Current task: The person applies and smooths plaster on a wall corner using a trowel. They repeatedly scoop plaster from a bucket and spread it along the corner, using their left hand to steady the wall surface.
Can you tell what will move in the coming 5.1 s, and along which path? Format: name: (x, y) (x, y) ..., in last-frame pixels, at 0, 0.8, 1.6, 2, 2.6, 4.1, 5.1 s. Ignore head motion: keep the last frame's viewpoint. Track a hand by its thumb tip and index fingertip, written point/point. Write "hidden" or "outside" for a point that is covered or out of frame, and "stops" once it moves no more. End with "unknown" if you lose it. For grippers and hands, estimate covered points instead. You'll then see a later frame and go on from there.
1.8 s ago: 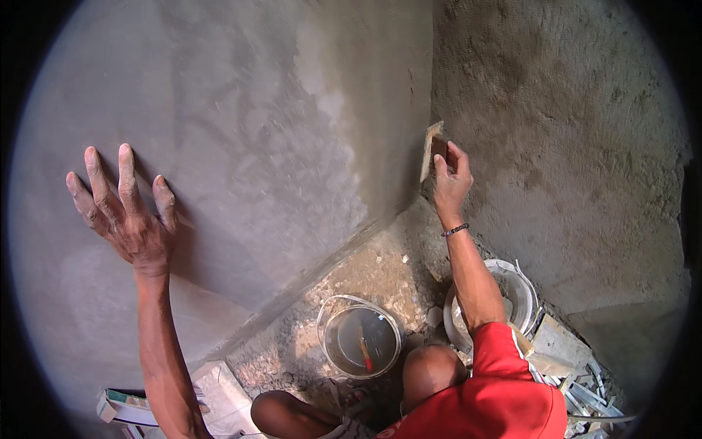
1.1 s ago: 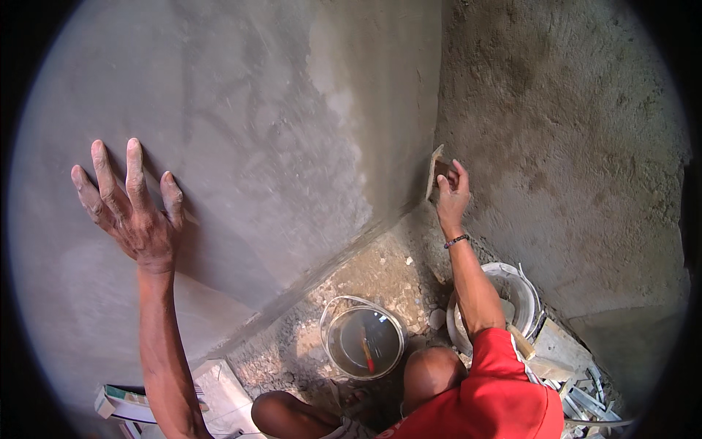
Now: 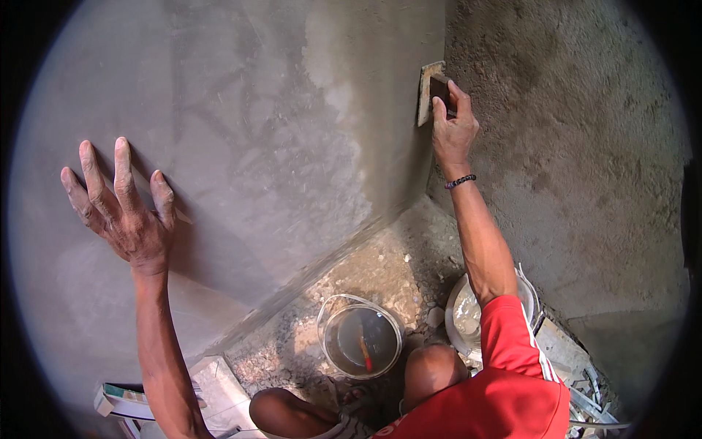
small wooden plastering float: (431, 93) (416, 141) (419, 146) (436, 117) (433, 171) (443, 99) (396, 149)
right hand: (438, 99)/(449, 82) (422, 149)/(431, 130) (419, 158)/(427, 145) (442, 125)/(454, 110) (436, 176)/(446, 164) (450, 106)/(462, 96) (403, 158)/(411, 137)

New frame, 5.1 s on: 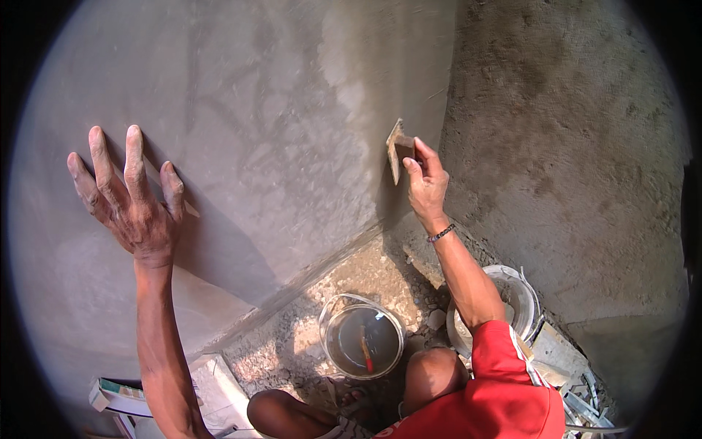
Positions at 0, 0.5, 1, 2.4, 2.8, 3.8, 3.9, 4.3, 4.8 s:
small wooden plastering float: (399, 150) (413, 154) (459, 108) (418, 134) (397, 121) (442, 2) (435, 32) (463, 69) (445, 20)
right hand: (407, 160)/(414, 139) (417, 162)/(424, 146) (471, 114)/(478, 99) (423, 143)/(432, 122) (414, 129)/(418, 104) (452, 9)/outside (446, 40)/(456, 25) (472, 80)/(486, 60) (456, 26)/(466, 4)

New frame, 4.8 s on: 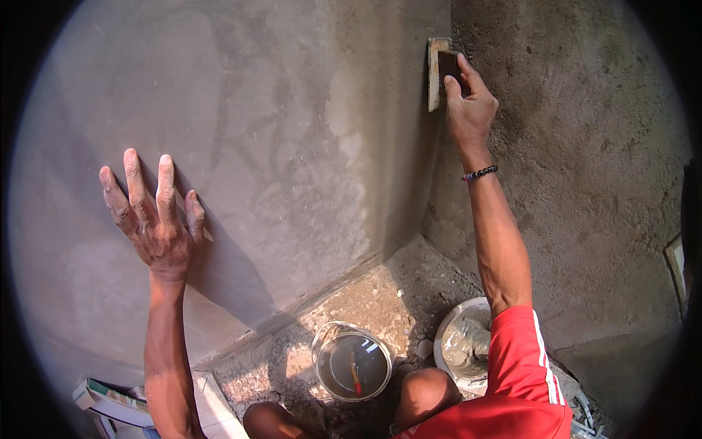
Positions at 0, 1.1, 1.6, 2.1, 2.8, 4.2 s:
small wooden plastering float: (441, 72) (456, 125) (459, 31) (407, 148) (357, 120) (424, 134)
right hand: (450, 78)/(460, 56) (464, 128)/(473, 107) (466, 46)/(470, 25) (431, 155)/(417, 138) (377, 132)/(370, 102) (439, 145)/(436, 120)

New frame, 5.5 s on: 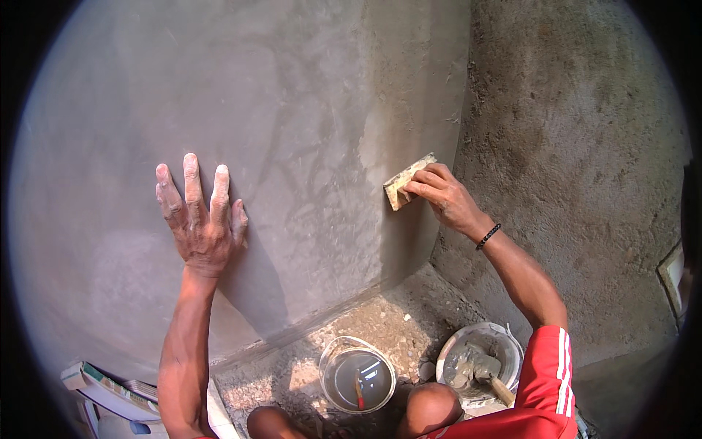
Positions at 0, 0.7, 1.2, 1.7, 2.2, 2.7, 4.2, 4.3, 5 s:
small wooden plastering float: (409, 181) (409, 162) (431, 15) (430, 183) (472, 147) (456, 56) (463, 85) (460, 82) (361, 92)
right hand: (427, 193)/(410, 180) (425, 175)/(409, 162) (456, 21)/(442, 5) (444, 199)/(431, 184) (483, 152)/(477, 136) (456, 58)/(464, 46) (466, 89)/(475, 77) (464, 86)/(474, 75) (389, 97)/(391, 67)

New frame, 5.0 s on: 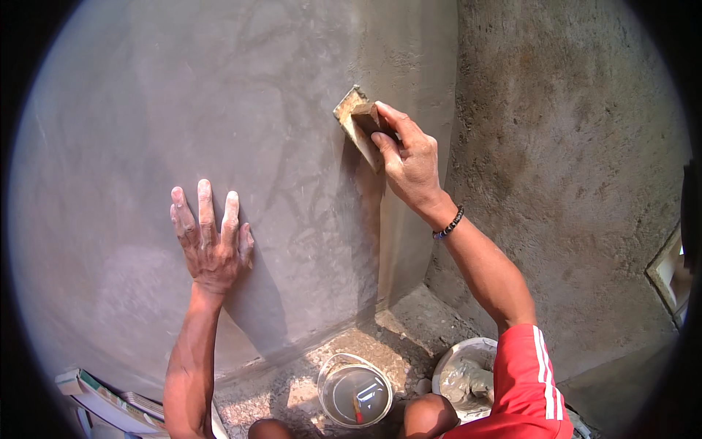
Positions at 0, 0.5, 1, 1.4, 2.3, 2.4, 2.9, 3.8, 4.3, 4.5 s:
small wooden plastering float: (362, 124) (408, 58) (477, 80) (462, 32) (452, 58) (444, 120) (440, 236) (455, 83) (445, 57) (412, 74)
right hand: (388, 129)/(390, 101) (429, 69)/(415, 47) (474, 82)/(477, 68) (467, 33)/(478, 19) (463, 58)/(471, 40) (456, 124)/(468, 105) (448, 236)/(461, 222) (460, 87)/(465, 73) (455, 67)/(457, 47) (427, 84)/(423, 62)

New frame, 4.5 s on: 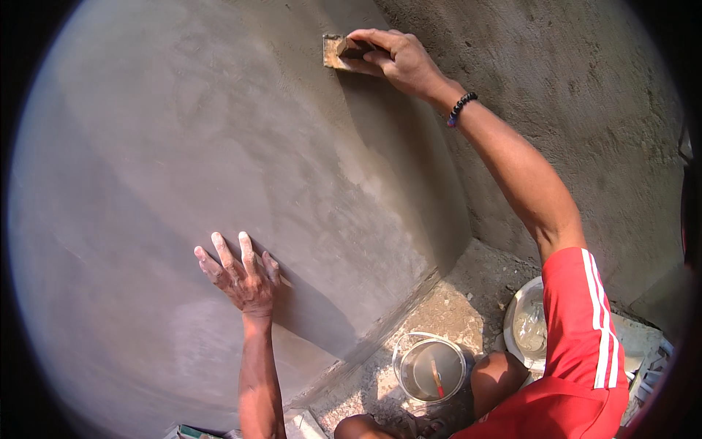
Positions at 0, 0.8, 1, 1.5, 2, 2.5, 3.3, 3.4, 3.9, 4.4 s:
small wooden plastering float: (349, 54) (454, 165) (440, 172) (369, 199) (419, 196) (410, 184) (393, 162) (413, 220) (349, 165) (373, 129)
right hand: (367, 54)/(352, 37) (466, 159)/(453, 150) (443, 165)/(442, 152) (391, 195)/(376, 177) (435, 202)/(414, 197) (380, 97)/(356, 94) (412, 166)/(390, 158) (428, 213)/(409, 207) (362, 171)/(354, 152) (401, 132)/(377, 128)

